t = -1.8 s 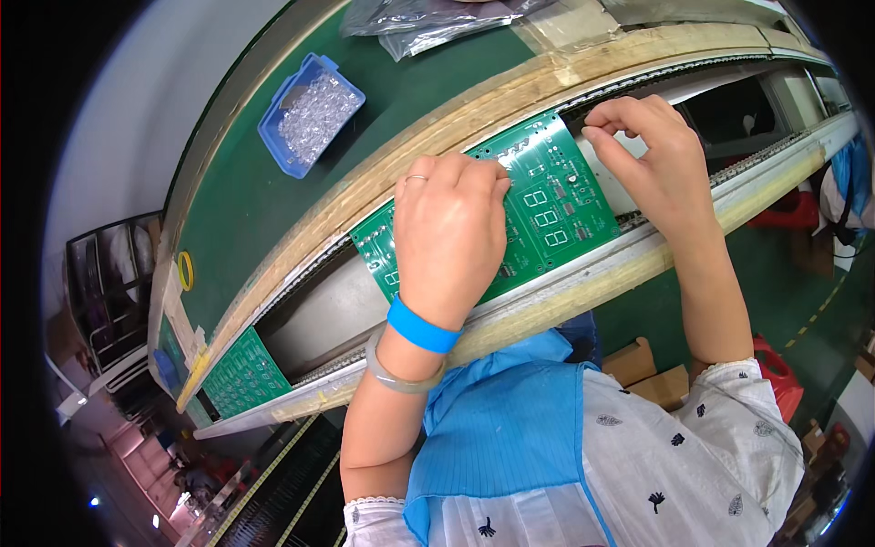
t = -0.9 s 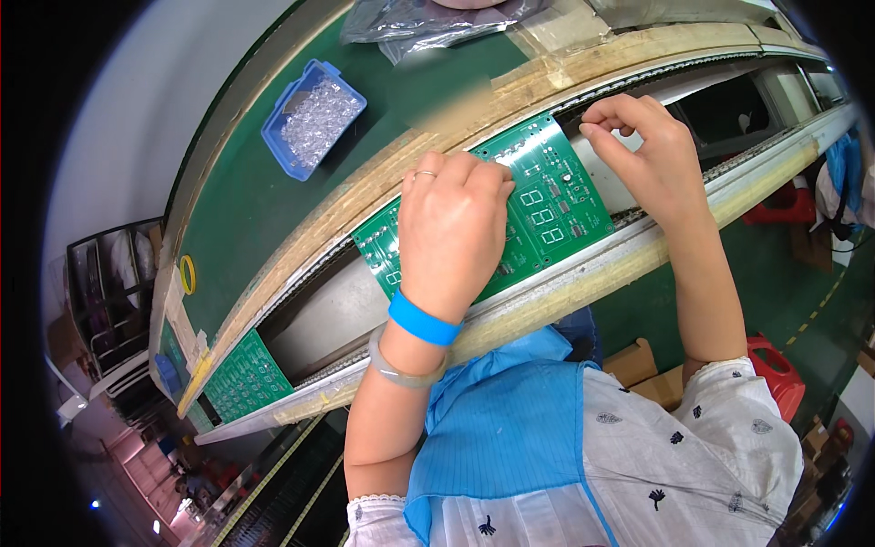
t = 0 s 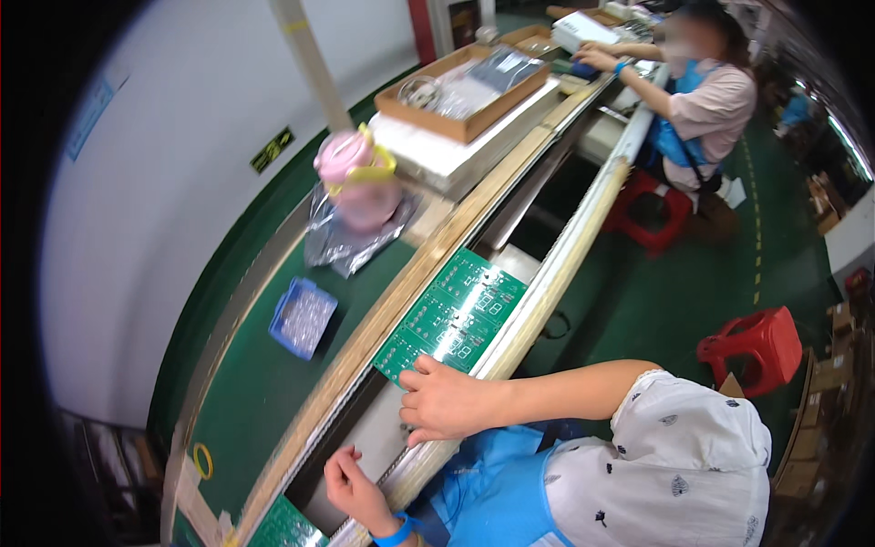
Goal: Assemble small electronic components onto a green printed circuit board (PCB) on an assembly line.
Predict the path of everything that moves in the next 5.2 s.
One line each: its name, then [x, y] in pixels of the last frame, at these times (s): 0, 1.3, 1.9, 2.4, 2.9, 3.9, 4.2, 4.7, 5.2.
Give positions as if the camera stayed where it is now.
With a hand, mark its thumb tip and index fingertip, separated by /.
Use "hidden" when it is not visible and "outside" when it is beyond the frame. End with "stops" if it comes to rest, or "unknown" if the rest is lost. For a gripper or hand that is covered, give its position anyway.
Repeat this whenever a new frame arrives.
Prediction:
green printed circuit board: [451, 320] [583, 138] stops
green printed circuit board: [290, 528] [290, 528] [297, 522] [350, 459] [383, 412] stops
small clear LED: hidden hidden hidden hidden hidden hidden [299, 316] [347, 343] [360, 351]
small clear LED: hidden hidden hidden hidden hidden hidden [315, 305] [366, 326] [378, 333]
left hand: [342, 453]/[352, 450] [363, 460]/[369, 457] outside [367, 505]/[340, 508] [311, 329]/[302, 322] [300, 314]/[300, 312] [299, 322]/[298, 315] [347, 350]/[344, 339] [357, 356]/[357, 348]
right hand: [419, 445]/[424, 416] [497, 274]/[505, 259] [473, 309]/[475, 302] [451, 332]/[453, 325] [335, 288]/[327, 274] [314, 305]/[314, 298] [321, 309]/[315, 304] [364, 325]/[361, 322] [380, 333]/[380, 332]

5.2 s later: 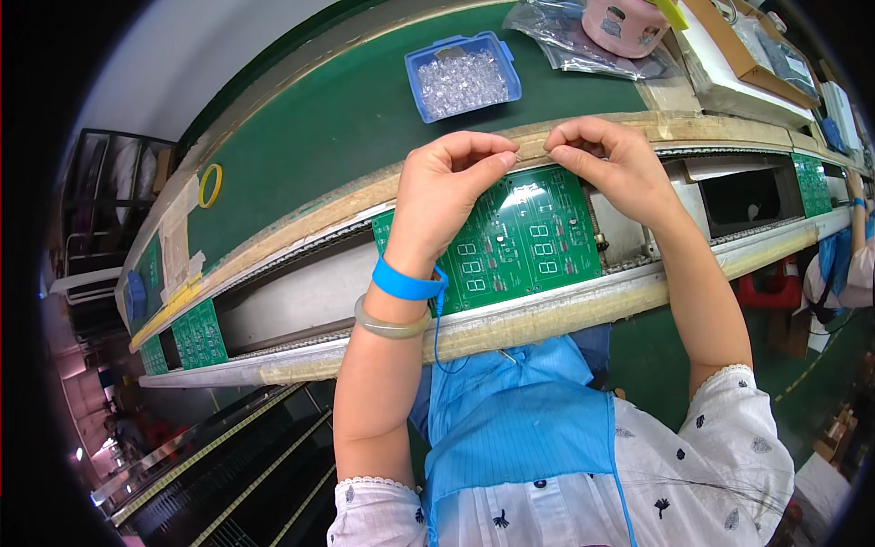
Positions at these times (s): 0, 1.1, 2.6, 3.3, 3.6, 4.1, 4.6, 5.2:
small clear LED: [515, 153] [526, 171] hidden hidden hidden hidden hidden hidden
small clear LED: hidden hidden hidden hidden [454, 74] [494, 149] [500, 159] [502, 162]
small clear LED: hidden hidden hidden hidden hidden [517, 132] [526, 156] [525, 167]
left hand: [509, 157]/[512, 147] [520, 177]/[518, 168] [488, 116]/[485, 106] [453, 69]/[451, 63] [444, 84]/[438, 77] [486, 149]/[491, 143] [494, 162]/[492, 160] [494, 163]/[486, 162]
right hand: [554, 152]/[549, 151] [553, 178]/[538, 161] [515, 87]/[507, 74] [475, 69]/[475, 67] [473, 71]/[468, 58] [524, 138]/[515, 126] [534, 158]/[525, 146] [533, 170]/[534, 158]

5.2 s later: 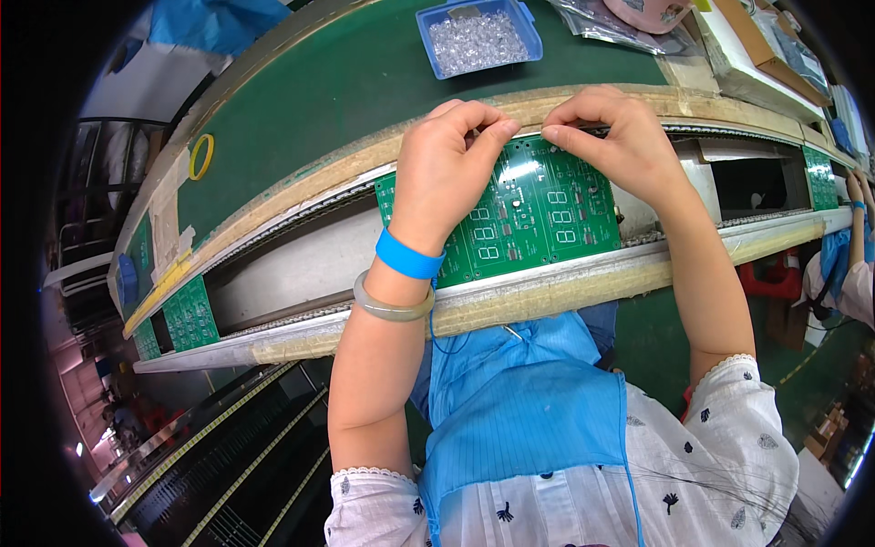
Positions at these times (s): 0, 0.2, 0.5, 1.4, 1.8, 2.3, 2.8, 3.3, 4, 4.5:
left hand: [512, 125]/[502, 124] [514, 129]/[502, 130] [511, 130]/[500, 130] [527, 140]/[514, 139] [531, 146]/[518, 144] [529, 149]/[516, 150] [530, 150]/[515, 149] [533, 153]/[518, 153] [463, 32]/[456, 26] [462, 33]/[465, 32]
right hand: [552, 134]/[552, 123] [550, 141]/[556, 133] [553, 144]/[561, 139] [552, 133]/[560, 128] [557, 129]/[565, 123] [555, 129]/[565, 126] [563, 126]/[562, 120] [557, 114]/[564, 114] [508, 24]/[510, 17] [500, 33]/[505, 31]

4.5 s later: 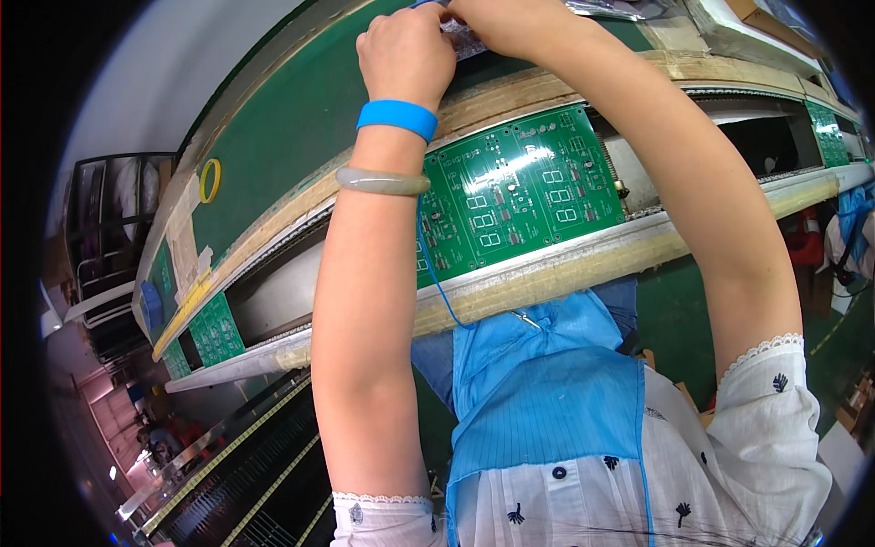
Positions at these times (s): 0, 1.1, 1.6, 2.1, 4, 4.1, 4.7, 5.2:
small clear LED: hidden [428, 123] [434, 135] [448, 141] hidden hidden hidden hidden
small clear LED: hidden [455, 107] [471, 130] [476, 144] hidden hidden hidden hidden
left hand: [437, 30]/[441, 28] [421, 130]/[421, 119] [428, 140]/[429, 126] [440, 147]/[440, 136] [459, 154]/[455, 148] [460, 154]/[456, 148] [465, 153]/[458, 146] [469, 156]/[460, 151]
right hand: [474, 24]/[480, 21] [460, 106]/[450, 99] [486, 128]/[469, 118] [494, 145]/[478, 134] [492, 145]/[474, 128] stops

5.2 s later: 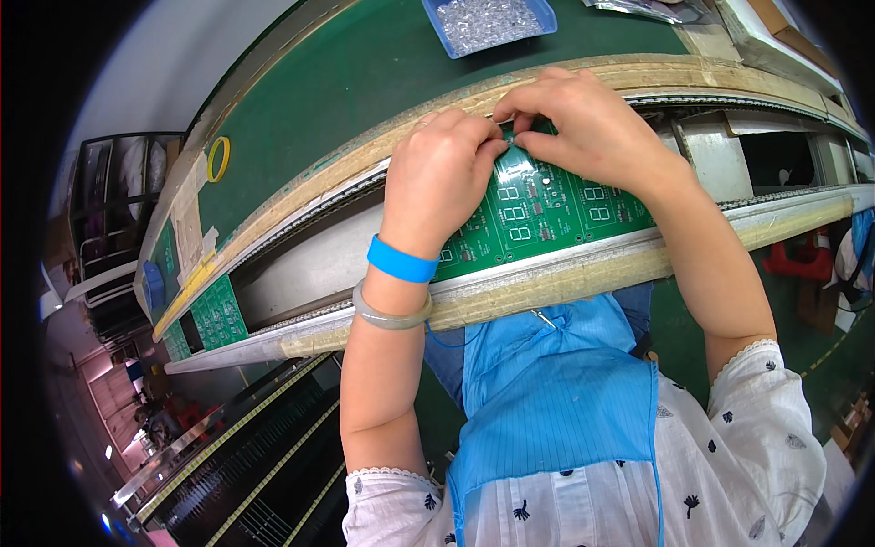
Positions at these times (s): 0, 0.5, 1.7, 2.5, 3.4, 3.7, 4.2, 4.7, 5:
small clear LED: hidden hidden [441, 53] [436, 111] [453, 119] [471, 133] hidden hidden hidden
small clear LED: hidden hidden [489, 45] [481, 127] hidden hidden hidden hidden hidden
left hand: [499, 145]/[490, 139] [479, 16]/[474, 20] [434, 52]/[435, 48] [426, 113]/[432, 104] [443, 120]/[440, 116] [464, 139]/[461, 133] [474, 146]/[471, 147] [471, 151]/[468, 150] [474, 146]/[472, 142]
right hand: [527, 131]/[509, 115] [503, 9]/[498, 9] [506, 46]/[493, 35] [492, 125]/[486, 115] [500, 131]/[501, 128] [506, 132]/[508, 118] [513, 113]/[517, 100] [510, 107]/[517, 93] [510, 98]/[520, 87]

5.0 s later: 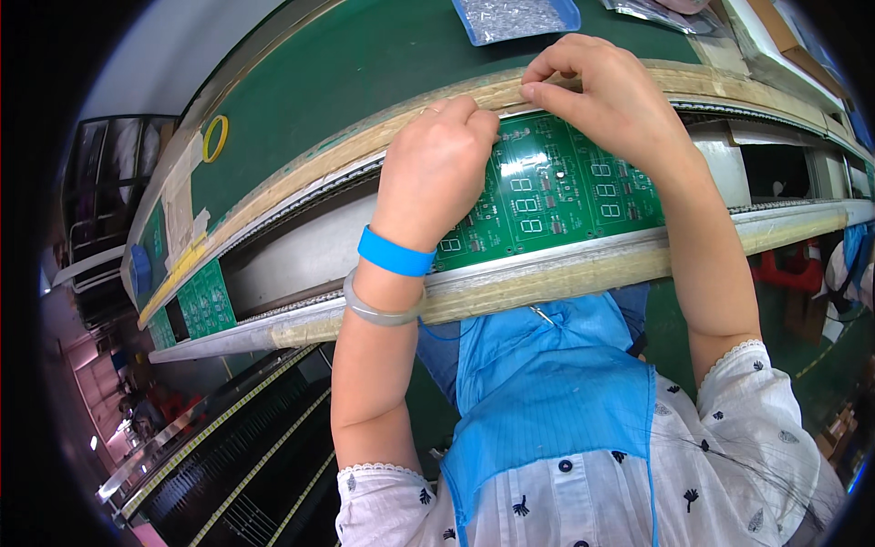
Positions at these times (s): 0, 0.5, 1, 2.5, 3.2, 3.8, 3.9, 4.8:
small clear LED: hidden hidden hidden hidden hidden outside [437, 16] [412, 130]
small clear LED: hidden hidden hidden hidden hidden [510, 31] [500, 50] [457, 119]
left hand: [487, 135]/[485, 131] [498, 137]/[493, 129] [492, 142]/[495, 134] [488, 114]/[480, 114] outside/[494, 3] [454, 9]/[455, 17] [424, 23]/[434, 16] [398, 130]/[407, 115]
right hand: [529, 89]/[538, 79] [551, 60]/[554, 47] [572, 20]/[578, 18] [540, 7]/[531, 8] outside [526, 29]/[512, 20] [518, 51]/[502, 40] [460, 119]/[461, 110]

